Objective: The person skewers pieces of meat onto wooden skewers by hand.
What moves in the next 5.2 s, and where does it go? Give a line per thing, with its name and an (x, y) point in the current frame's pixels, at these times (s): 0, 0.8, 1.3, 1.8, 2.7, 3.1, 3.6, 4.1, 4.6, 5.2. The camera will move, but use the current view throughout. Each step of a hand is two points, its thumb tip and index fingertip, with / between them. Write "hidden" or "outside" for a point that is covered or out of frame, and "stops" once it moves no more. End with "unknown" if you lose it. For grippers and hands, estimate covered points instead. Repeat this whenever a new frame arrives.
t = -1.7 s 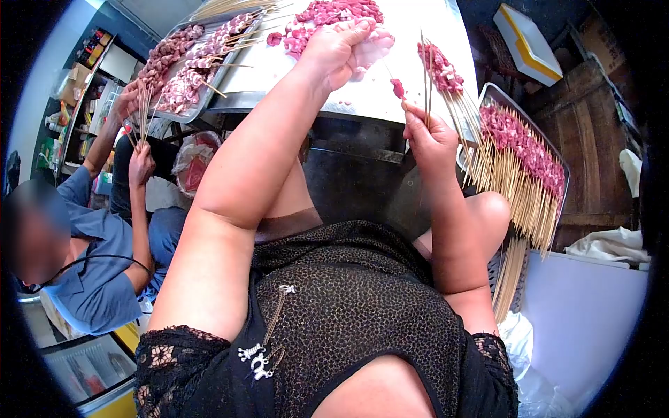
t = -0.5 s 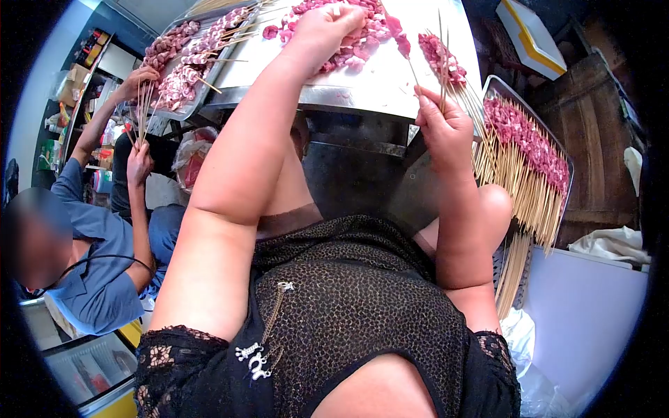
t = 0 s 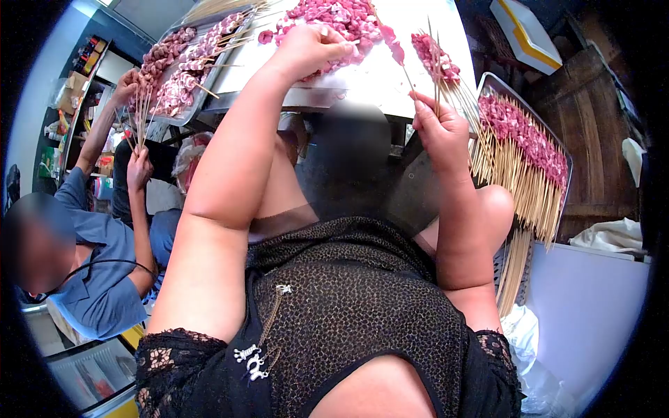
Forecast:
wooden skewer with meat: (395, 49) (369, 60) (369, 62) (369, 62) (373, 59) (376, 59) (397, 42) (419, 39) (421, 40) (388, 51)
wooden skewer: (434, 67) (414, 74) (413, 76) (413, 75) (418, 72) (420, 72) (448, 72) (468, 71) (466, 74) (436, 75)
wooden skewer: (438, 69) (417, 74) (417, 76) (415, 74) (421, 72) (422, 72) (451, 72) (470, 71) (468, 74) (438, 75)
piece of raw meat: (352, 49) (331, 16) (330, 18) (339, 17) (343, 12) (353, 20) (391, 28) (417, 23) hidden hidden
left hand: (349, 51)/(340, 52) (323, 12)/(334, 11) (324, 11)/(329, 8) (335, 15)/(342, 8) (318, 6)/(348, 9) (343, 12)/(365, 16) (367, 67)/(371, 63) (349, 25)/(351, 22) (387, 36)/(378, 34) (343, 3)/(353, 7)
right hand: (418, 104)/(413, 93) (403, 113)/(399, 102) (402, 113)/(398, 104) (401, 112)/(396, 103) (406, 112)/(401, 101) (408, 110)/(402, 99) (420, 101)/(411, 93) (436, 100)/(430, 91) (437, 104)/(429, 95) (418, 112)/(410, 104)

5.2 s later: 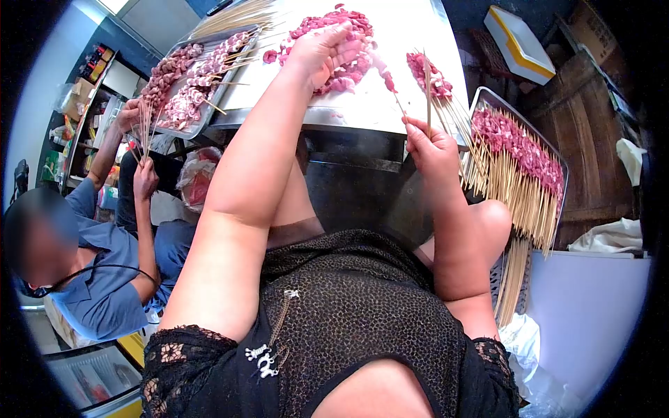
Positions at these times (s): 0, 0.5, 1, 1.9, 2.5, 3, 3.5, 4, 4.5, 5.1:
wooden skewer with meat: (383, 71) (375, 75) (377, 76) (375, 72) (378, 70) (366, 66) (365, 67) (362, 73) (445, 33) (424, 74)
wooden skewer: (428, 92) (418, 93) (415, 94) (412, 89) (419, 84) (405, 88) (406, 87) (404, 99) (484, 64) (408, 150)
wooden skewer: (430, 92) (420, 93) (417, 94) (414, 89) (420, 84) (407, 88) (408, 87) (405, 99) (486, 64) (411, 149)
piece of raw meat: (351, 31) (341, 23) (345, 26) (349, 29) (367, 45) (355, 37) hidden hidden hidden hidden
left hand: (342, 26)/(351, 29) (341, 27)/(344, 24) (348, 31)/(351, 26) (344, 29)/(359, 30) (363, 40)/(377, 43) (348, 32)/(363, 33) (354, 22)/(375, 37) (352, 34)/(363, 46) (326, 11)/(332, 16) (329, 83)/(330, 77)
right hand: (411, 128)/(404, 120) (405, 129)/(400, 121) (410, 130)/(406, 121) (403, 126)/(399, 118) (399, 121)/(388, 115) (393, 127)/(387, 116) (386, 128)/(376, 117) (382, 139)/(374, 128) (476, 102)/(473, 84) (398, 182)/(385, 187)

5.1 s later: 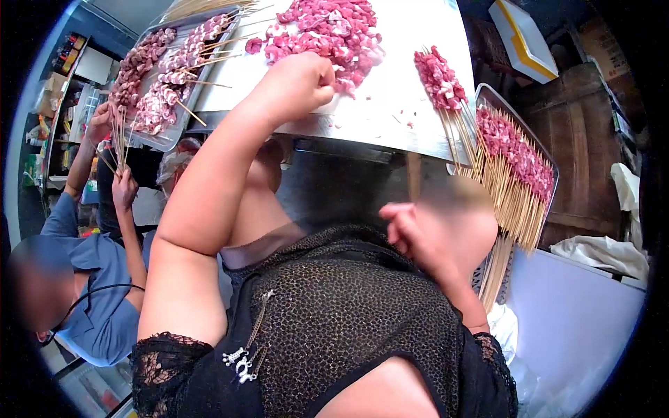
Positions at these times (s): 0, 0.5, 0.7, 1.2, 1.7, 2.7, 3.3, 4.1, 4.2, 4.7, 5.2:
wooden skewer: (413, 176) (394, 106) (379, 96) (367, 103) (370, 111) (367, 104) (389, 95) (391, 100) (378, 99) (366, 96) (372, 97)
wooden skewer: (416, 176) (398, 104) (382, 96) (373, 101) (393, 106) (392, 96) (410, 86) (419, 93) (407, 97) (396, 93) (398, 92)
piece of raw meat: hidden (339, 43) (338, 43) (332, 43) (334, 53) (346, 57) (388, 98) (395, 111) (386, 113) stops
piece of fatty meat: hidden hidden hidden hidden hidden hidden hidden (343, 45) (343, 42) (329, 33) (340, 41)
left hand: (327, 89)/(327, 81) (328, 45)/(338, 34) (328, 43)/(334, 31) (326, 42)/(330, 29) (334, 54)/(340, 41) (339, 50)/(354, 53) (385, 86)/(394, 91) (344, 48)/(349, 43) (337, 45)/(344, 38) (330, 34)/(343, 33) (340, 40)/(354, 41)
right hand: (400, 212)/(385, 213) (409, 161)/(398, 161) (403, 162)/(396, 153) (394, 168)/(393, 162) (402, 167)/(402, 160) (391, 159)/(384, 149) (400, 137)/(391, 125) (412, 151)/(402, 140) (405, 151)/(396, 141) (397, 154)/(391, 144) (401, 154)/(394, 144)

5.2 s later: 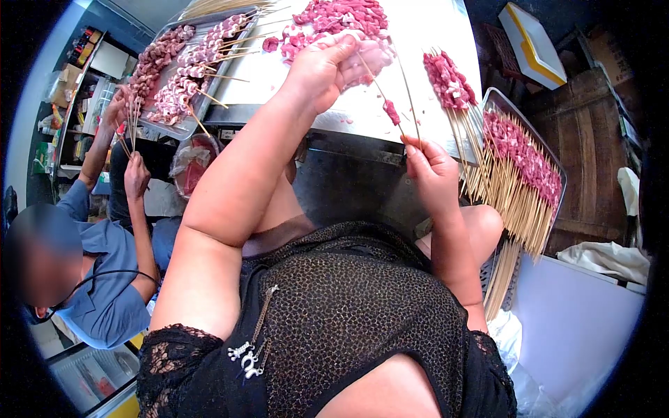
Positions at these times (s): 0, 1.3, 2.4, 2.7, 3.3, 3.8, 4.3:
wooden skewer: (382, 94) (370, 93) (387, 77) (398, 79) (401, 88) (378, 96) (369, 95)
wooden skewer: (407, 90) (397, 84) (411, 71) (427, 74) (430, 82) (407, 92) (402, 94)
piece of raw meat: (391, 112) (376, 105) (396, 93) (405, 96) (407, 103) (390, 113) (381, 113)
piece of fatty meat: (352, 40) (351, 46) (387, 78) (397, 79) (399, 85) (380, 98) (370, 98)
piece of raw meat: hidden hidden hidden hidden (341, 64) (329, 40) (333, 37)
left hand: (352, 39)/(365, 40) (347, 45)/(362, 47) (367, 59)/(375, 68) (311, 38)/(315, 35) (338, 63)/(343, 62) (325, 43)/(334, 45) (325, 35)/(338, 38)
right hand: (409, 149)/(402, 139) (393, 142)/(387, 132) (405, 134)/(406, 120) (412, 139)/(413, 124) (417, 144)/(416, 128) (404, 151)/(403, 138) (401, 151)/(396, 138)

